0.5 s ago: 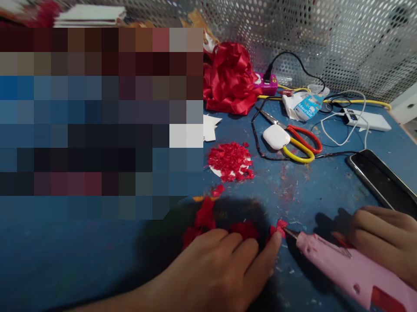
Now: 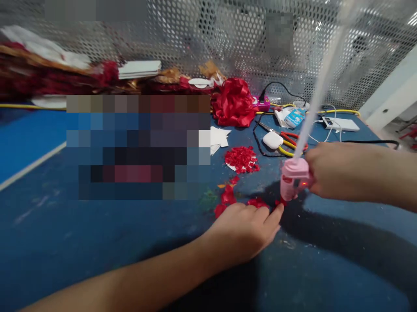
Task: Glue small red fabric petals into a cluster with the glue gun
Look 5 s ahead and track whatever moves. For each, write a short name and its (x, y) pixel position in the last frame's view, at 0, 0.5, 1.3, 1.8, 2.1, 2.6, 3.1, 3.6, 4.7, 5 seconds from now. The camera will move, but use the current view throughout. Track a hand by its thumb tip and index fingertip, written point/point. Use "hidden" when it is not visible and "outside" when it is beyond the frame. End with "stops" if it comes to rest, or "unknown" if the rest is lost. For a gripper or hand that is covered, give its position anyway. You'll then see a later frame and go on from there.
pink hot glue gun: (295, 178) (335, 153) (356, 201) stops
small red fabric petal: (280, 203) (282, 203) (287, 200) stops
left hand: (275, 225)/(281, 207) (275, 226)/(283, 207) (276, 216)/(259, 227) (253, 175)/(256, 179) (264, 187)/(253, 201) (272, 194)/(273, 199) (293, 235)/(295, 223) (268, 192)/(276, 195) (262, 183)/(280, 192) (263, 183)/(280, 193)
right hand: (294, 168)/(315, 177) (329, 152)/(342, 160) (292, 201)/(291, 201) (296, 193)/(296, 196) (296, 207)/(295, 204) (289, 203)/(291, 207) (298, 197)/(296, 197) (299, 197)/(295, 196) (299, 199)/(294, 198) (301, 201)/(295, 197)

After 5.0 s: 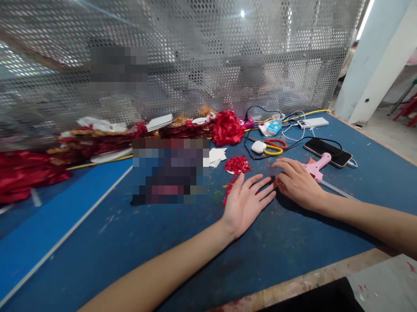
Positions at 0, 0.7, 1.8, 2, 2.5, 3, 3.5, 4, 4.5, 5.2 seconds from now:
small red fabric petal: (275, 184) (273, 196) (271, 195) (270, 194) (271, 192) (271, 195) (272, 197) (271, 195) (270, 198) (269, 198)
left hand: (246, 171)/(260, 177) (274, 193)/(261, 187) (272, 193)/(258, 188) (272, 194)/(258, 188) (271, 195)/(258, 184) (268, 197)/(261, 185) (268, 203)/(269, 193) (268, 199)/(267, 188) (269, 199)/(268, 187) (267, 198)/(271, 196)
right hand: (277, 179)/(275, 179) (280, 197)/(279, 202) (276, 193)/(275, 191) (275, 193)/(275, 197) (276, 191)/(277, 195) (275, 195)/(275, 199) (275, 197)/(275, 200) (276, 193)/(275, 195) (272, 199)/(272, 199) (272, 199)/(273, 197)

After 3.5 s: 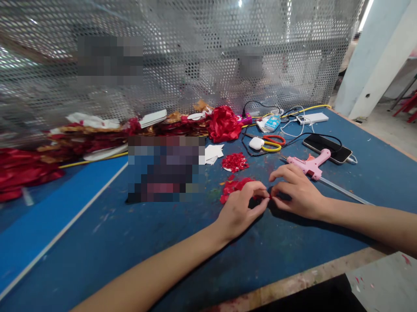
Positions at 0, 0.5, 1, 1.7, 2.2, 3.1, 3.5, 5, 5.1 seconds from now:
small red fabric petal: (270, 194) (269, 193) (269, 195) (268, 196) (273, 186) (284, 163) (251, 159) hidden hidden
red fabric petal cluster: (245, 184) (245, 184) (245, 184) (245, 184) (245, 184) (245, 184) (254, 202) stops
left hand: (265, 201)/(266, 191) (266, 196)/(264, 186) (267, 197)/(266, 185) (265, 195)/(269, 194) (263, 195)/(266, 198) (273, 209)/(269, 215) (274, 217)/(278, 216) (261, 185)/(255, 188) (262, 186)/(255, 191)
right hand: (273, 195)/(273, 198) (273, 190)/(273, 192) (270, 196)/(269, 196) (269, 196)/(271, 194) (269, 197)/(269, 191) (286, 162)/(283, 155) (257, 159)/(249, 154) (257, 195)/(268, 185) (259, 196)/(270, 186)

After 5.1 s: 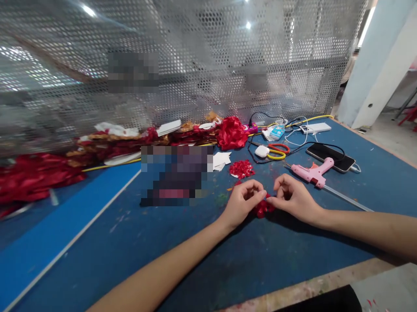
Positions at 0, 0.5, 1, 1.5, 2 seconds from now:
left hand: (268, 192)/(261, 197) (270, 194)/(264, 200) (267, 191)/(263, 196) (266, 189)/(263, 195) (234, 171)/(233, 172)
right hand: (266, 201)/(275, 192) (269, 200)/(280, 193) (268, 199)/(276, 192) (269, 198)/(265, 202) (270, 194)/(269, 202)

